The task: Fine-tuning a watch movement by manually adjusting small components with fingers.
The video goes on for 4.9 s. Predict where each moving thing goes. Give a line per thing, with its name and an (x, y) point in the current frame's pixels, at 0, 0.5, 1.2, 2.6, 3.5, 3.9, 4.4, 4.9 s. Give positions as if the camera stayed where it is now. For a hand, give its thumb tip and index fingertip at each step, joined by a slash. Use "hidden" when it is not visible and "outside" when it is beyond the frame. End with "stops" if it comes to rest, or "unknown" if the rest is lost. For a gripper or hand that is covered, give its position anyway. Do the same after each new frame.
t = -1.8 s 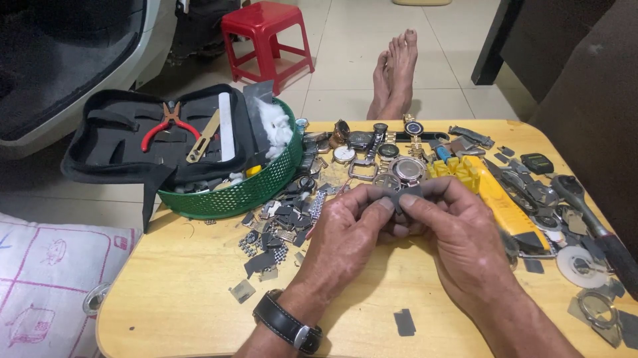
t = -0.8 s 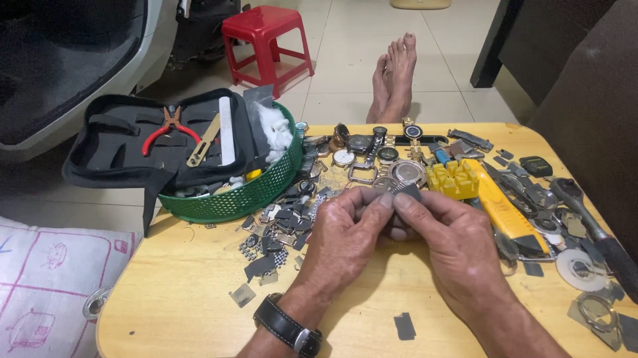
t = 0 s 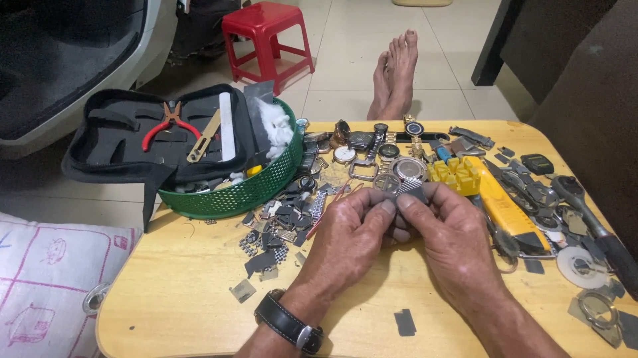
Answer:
silver metal link watch band: (404, 189) (400, 201) (402, 190) (406, 191) (404, 204) (402, 201) (404, 205) (398, 200)
small dark gray sandpaper piece: (415, 197) (420, 189) (411, 199) (413, 200) (422, 190) (423, 193) (426, 191) (435, 188)
left hand: (391, 210)/(402, 210) (393, 212)/(402, 217) (392, 213)/(403, 208) (395, 216)/(402, 208) (401, 223)/(411, 219) (398, 218)/(401, 211) (402, 223)/(408, 218) (393, 213)/(396, 202)
right hand: (404, 205)/(399, 195) (411, 194)/(402, 201) (402, 206)/(395, 193) (402, 207)/(392, 202) (412, 195)/(399, 202) (411, 200)/(403, 202) (413, 196)/(403, 202) (424, 194)/(418, 189)

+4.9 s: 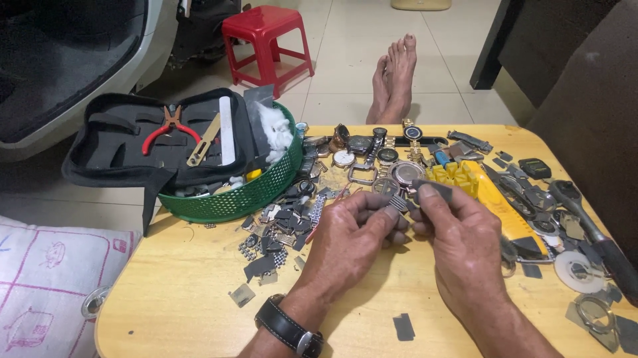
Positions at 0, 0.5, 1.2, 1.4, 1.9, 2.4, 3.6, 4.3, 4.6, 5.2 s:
silver metal link watch band: (398, 203) (393, 201) (404, 195) (399, 210) (402, 202) (400, 203) (396, 212) (405, 196) (407, 197) (395, 217)
small dark gray sandpaper piece: (435, 191) (411, 200) (397, 205) (402, 194) (408, 198) (409, 187) (394, 195) (393, 200) (393, 210) (397, 192)
left hand: (392, 216)/(396, 205) (389, 216)/(394, 201) (394, 220)/(401, 193) (394, 222)/(404, 193) (393, 223)/(388, 180) (399, 222)/(393, 199) (392, 217)/(402, 196) (388, 218)/(373, 171) stops
right hand: (424, 196)/(417, 192) (405, 207)/(407, 196) (404, 210)/(400, 200) (407, 203)/(402, 210) (403, 211)/(398, 200) (420, 193)/(399, 206) (401, 205)/(397, 210) (400, 207)/(396, 214) (400, 214)/(396, 207) (402, 204)/(396, 217)

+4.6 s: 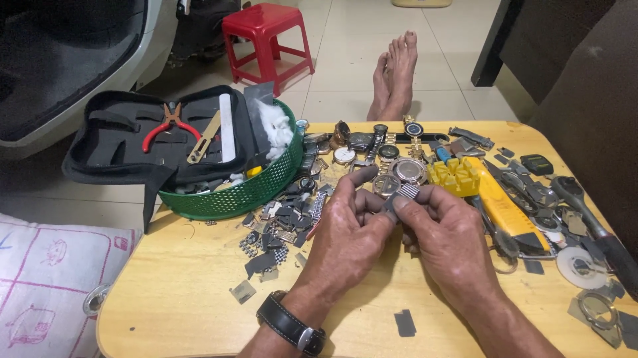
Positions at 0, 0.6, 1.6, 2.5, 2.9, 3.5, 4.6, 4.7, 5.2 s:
silver metal link watch band: (407, 193) (395, 212) (402, 203) (395, 198) (389, 202) (411, 191) (397, 205) (399, 205) (400, 201)
small dark gray sandpaper piece: (393, 206) (397, 187) (411, 182) (410, 186) (393, 193) (398, 190) (410, 183) (415, 182) (416, 182)
left hand: (384, 218)/(371, 168) (384, 219)/(372, 169) (397, 217)/(397, 217) (388, 208)/(394, 211) (383, 208)/(399, 193) (390, 213)/(398, 184) (386, 217)/(394, 189) (382, 217)/(395, 193) (396, 218)/(401, 209)
right hand: (400, 210)/(396, 203) (401, 200)/(396, 212) (415, 192)/(404, 207) (413, 197)/(413, 181) (398, 204)/(400, 200) (401, 205)/(397, 206) (413, 196)/(409, 207) (417, 194)/(410, 205) (417, 193)/(406, 200)

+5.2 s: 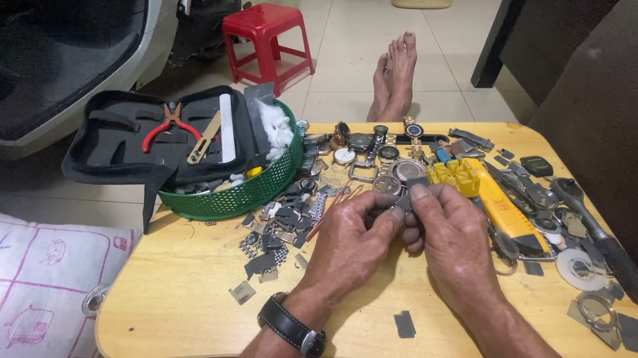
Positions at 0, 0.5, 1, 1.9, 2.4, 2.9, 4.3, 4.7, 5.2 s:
small dark gray sandpaper piece: (418, 184) (417, 189) (395, 201) (407, 196) (413, 194) (416, 198) (409, 195) (414, 192) (420, 189)
left hand: (397, 219)/(403, 211) (395, 217)/(401, 210) (385, 210)/(394, 191) (392, 223)/(394, 177) (391, 219)/(403, 196) (402, 225)/(408, 202) (401, 214)/(414, 206) (397, 215)/(401, 203) (404, 215)/(403, 211)
right hand: (418, 195)/(407, 202) (416, 202)/(408, 193) (397, 207)/(403, 206) (412, 197)/(404, 206) (411, 204)/(407, 189) (419, 204)/(423, 178) (411, 195)/(417, 201) (407, 196)/(404, 217) (411, 197)/(407, 208)

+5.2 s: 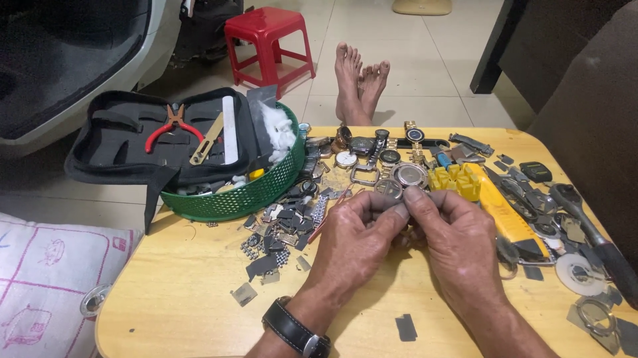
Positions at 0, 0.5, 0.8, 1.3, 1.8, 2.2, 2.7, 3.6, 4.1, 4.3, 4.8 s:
small dark gray sandpaper piece: (422, 192) (428, 189) (422, 196) (428, 195) (416, 199) (427, 194) (433, 189) (425, 199) (429, 191) (423, 205) (430, 193)
left hand: (406, 217)/(405, 213) (406, 226)/(413, 214) (402, 225)/(411, 215) (399, 224)/(407, 212) (398, 220)/(405, 209) (401, 224)/(408, 211) (400, 224)/(407, 211) (400, 225)/(409, 213) (400, 228)/(408, 214) (397, 221)/(403, 209) (392, 221)/(398, 195)
right hand: (413, 199)/(408, 211) (417, 199)/(411, 210) (410, 207)/(409, 205) (416, 204)/(407, 198) (408, 212)/(405, 200) (418, 203)/(412, 198) (420, 196)/(412, 199) (413, 207)/(407, 201) (419, 198)/(417, 201) (411, 215)/(413, 194) (419, 200)/(418, 198)

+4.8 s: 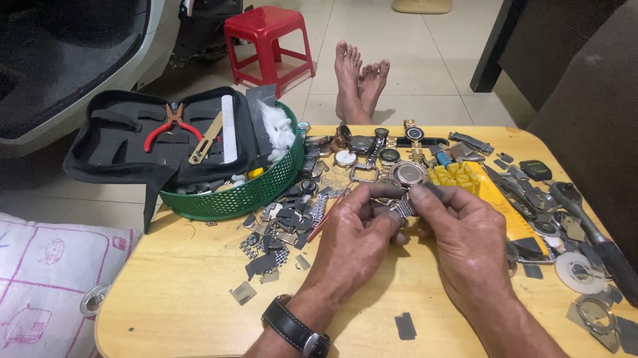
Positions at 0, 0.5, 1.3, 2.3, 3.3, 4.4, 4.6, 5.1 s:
silver metal link watch band: (403, 208) (408, 205) (396, 200) (413, 214) (410, 212) (401, 208) (401, 209) (413, 197)
small dark gray sandpaper piece: (431, 191) (438, 187) (401, 215) (425, 182) hidden (410, 195) (406, 189) (415, 200)
left hand: (393, 219)/(399, 194) (402, 223)/(411, 215) (390, 204)/(403, 207) (403, 227)/(418, 206) (411, 226)/(413, 217) (398, 214)/(408, 198) (400, 213)/(409, 191) (398, 220)/(391, 182)
right hand: (420, 199)/(419, 196) (429, 189)/(420, 197) (409, 207)/(409, 191) (424, 187)/(417, 222) (417, 198)/(412, 204) (408, 204)/(415, 186) (404, 201)/(401, 214) (407, 210)/(403, 207)

